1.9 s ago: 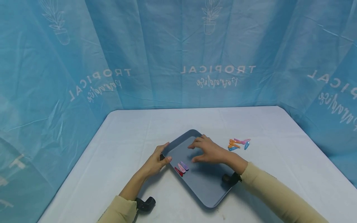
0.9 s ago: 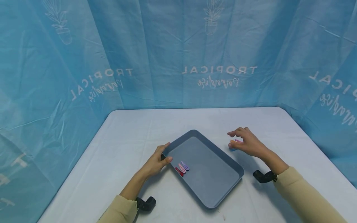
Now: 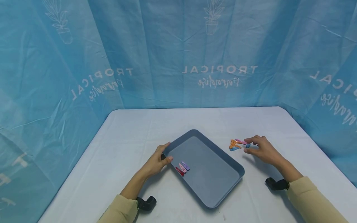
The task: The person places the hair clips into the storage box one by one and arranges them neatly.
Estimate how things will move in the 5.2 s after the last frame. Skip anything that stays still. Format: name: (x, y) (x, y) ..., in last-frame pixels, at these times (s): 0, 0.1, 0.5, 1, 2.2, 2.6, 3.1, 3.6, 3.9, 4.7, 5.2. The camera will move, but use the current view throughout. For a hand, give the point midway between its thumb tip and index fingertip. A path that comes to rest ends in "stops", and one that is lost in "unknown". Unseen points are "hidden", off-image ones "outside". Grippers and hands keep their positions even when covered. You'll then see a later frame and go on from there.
blue hair clip: (248, 146) (248, 146) (248, 146) (248, 148) (248, 148) (248, 148) (248, 148) (248, 148) (247, 148) (242, 143) (232, 139)
right hand: (239, 145) (240, 145) (240, 145) (242, 149) (243, 151) (243, 150) (243, 147) (242, 147) (243, 147) (237, 143) (227, 140)

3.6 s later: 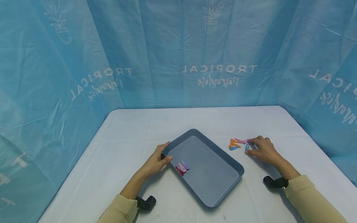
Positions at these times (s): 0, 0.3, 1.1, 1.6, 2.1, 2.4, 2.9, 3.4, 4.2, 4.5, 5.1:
blue hair clip: (247, 147) (247, 147) (242, 142) (232, 139) (216, 139) (207, 142) (196, 149) (190, 156) (188, 162) stops
right hand: (242, 146) (242, 146) (237, 142) (227, 140) (211, 140) (202, 142) (192, 149) (185, 155) (183, 161) stops

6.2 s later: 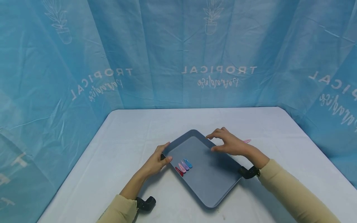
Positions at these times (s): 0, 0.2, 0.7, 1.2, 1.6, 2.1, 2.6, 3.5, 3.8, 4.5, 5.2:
right hand: (204, 144) (212, 141) (224, 138) (232, 140) (236, 141) (237, 143) (236, 144) (236, 141) stops

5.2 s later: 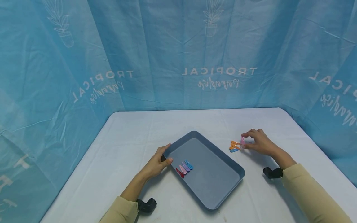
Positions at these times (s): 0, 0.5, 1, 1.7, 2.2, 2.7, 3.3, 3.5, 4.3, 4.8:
bright pink hair clip: (243, 141) (235, 137) (223, 137) (204, 144) (197, 152) (193, 158) (192, 163) stops
right hand: (238, 141) (230, 138) (217, 138) (199, 145) (191, 152) (188, 158) (186, 162) stops

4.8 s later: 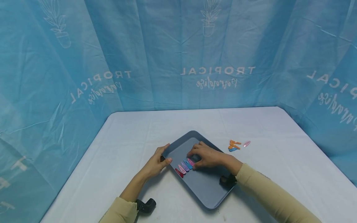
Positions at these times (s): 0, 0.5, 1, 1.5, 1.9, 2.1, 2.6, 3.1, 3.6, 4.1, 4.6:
right hand: (186, 161) (193, 151) (209, 142) (225, 142) (232, 143) (233, 144) (235, 144) (238, 145) (244, 144) stops

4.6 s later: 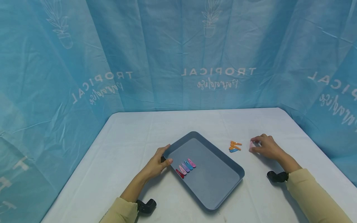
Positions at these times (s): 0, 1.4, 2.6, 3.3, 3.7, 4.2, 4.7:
pale pink hair clip: (251, 146) (222, 137) (195, 154) (194, 160) stops
right hand: (245, 144) (217, 138) (190, 154) (189, 160) (189, 160) (189, 159) (196, 147)

